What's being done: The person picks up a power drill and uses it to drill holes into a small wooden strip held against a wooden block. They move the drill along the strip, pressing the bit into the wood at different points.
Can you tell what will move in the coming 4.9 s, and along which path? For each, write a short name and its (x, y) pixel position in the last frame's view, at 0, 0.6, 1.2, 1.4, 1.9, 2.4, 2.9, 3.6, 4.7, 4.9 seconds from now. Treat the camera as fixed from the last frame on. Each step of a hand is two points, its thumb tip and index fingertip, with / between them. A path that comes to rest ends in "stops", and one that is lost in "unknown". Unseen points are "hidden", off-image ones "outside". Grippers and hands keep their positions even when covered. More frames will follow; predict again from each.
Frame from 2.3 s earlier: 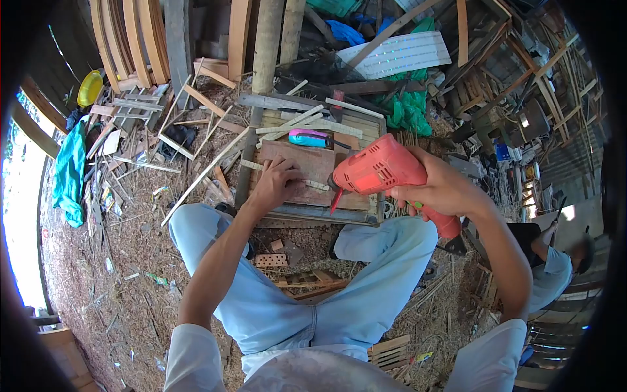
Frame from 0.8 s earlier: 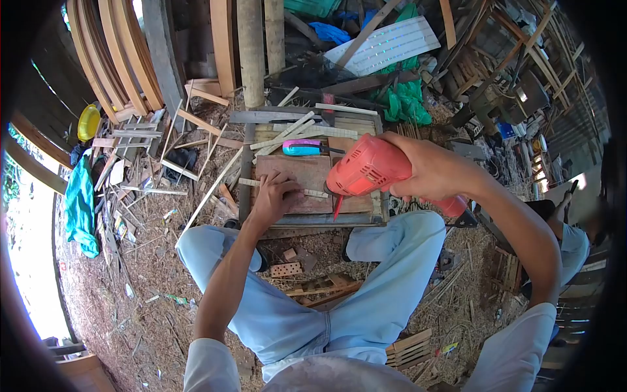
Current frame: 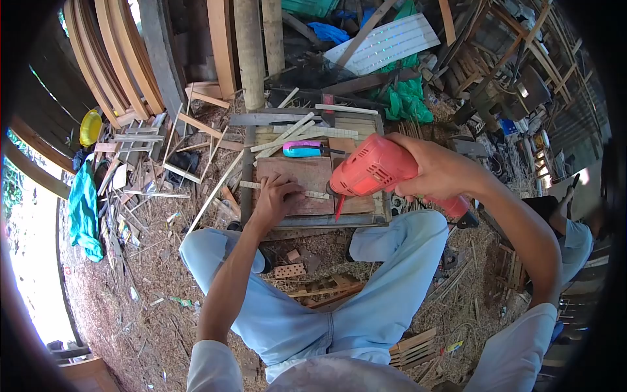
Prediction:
red power drill: (378, 167) (379, 166) (380, 165) (378, 164) (360, 162) (357, 170) stops
right hand: (403, 191)/(384, 148) (406, 191)/(386, 151) (406, 188)/(388, 147) (404, 188)/(384, 147) (387, 181)/(365, 144) (382, 189)/(365, 147) (384, 187)/(366, 148) (382, 189)/(359, 149) (383, 190)/(366, 148) (381, 186)/(360, 148)

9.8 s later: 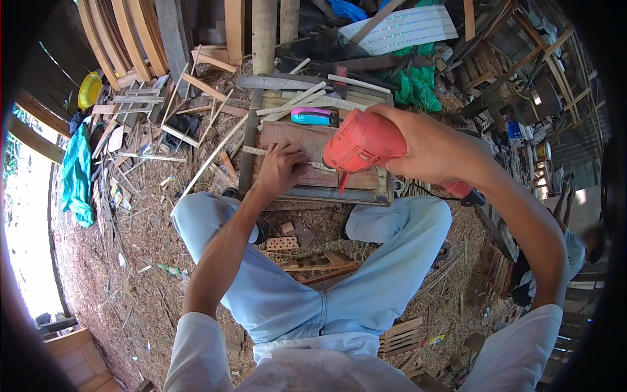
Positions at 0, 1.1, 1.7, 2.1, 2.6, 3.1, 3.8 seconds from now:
right hand: (392, 163)/(371, 118) (390, 156)/(369, 112) (398, 163)/(381, 116) (390, 159)/(376, 110) (388, 159)/(374, 110) (389, 160)/(376, 108) (396, 157)/(375, 103)

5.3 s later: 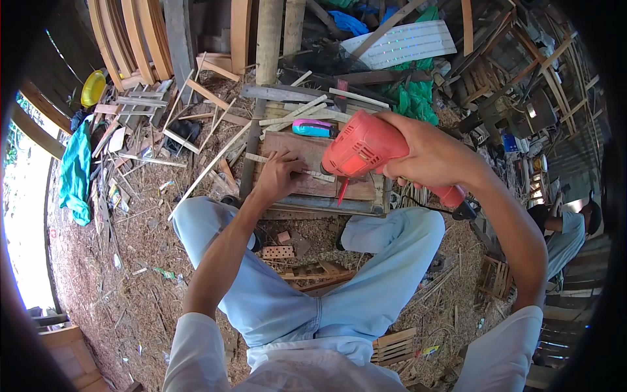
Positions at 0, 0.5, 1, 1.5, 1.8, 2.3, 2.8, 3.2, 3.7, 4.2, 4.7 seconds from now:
red power drill: (367, 144) (361, 150) (358, 153) (355, 152) (357, 152) (361, 151) (378, 151) (367, 152) (369, 152) (369, 152) (359, 151)
right hand: (393, 170)/(373, 119) (383, 170)/(368, 123) (380, 172)/(364, 128) (378, 168)/(361, 125) (380, 169)/(364, 126) (379, 171)/(367, 126) (403, 175)/(386, 121) (389, 175)/(378, 129) (391, 174)/(377, 130) (393, 177)/(377, 129) (380, 169)/(365, 124)

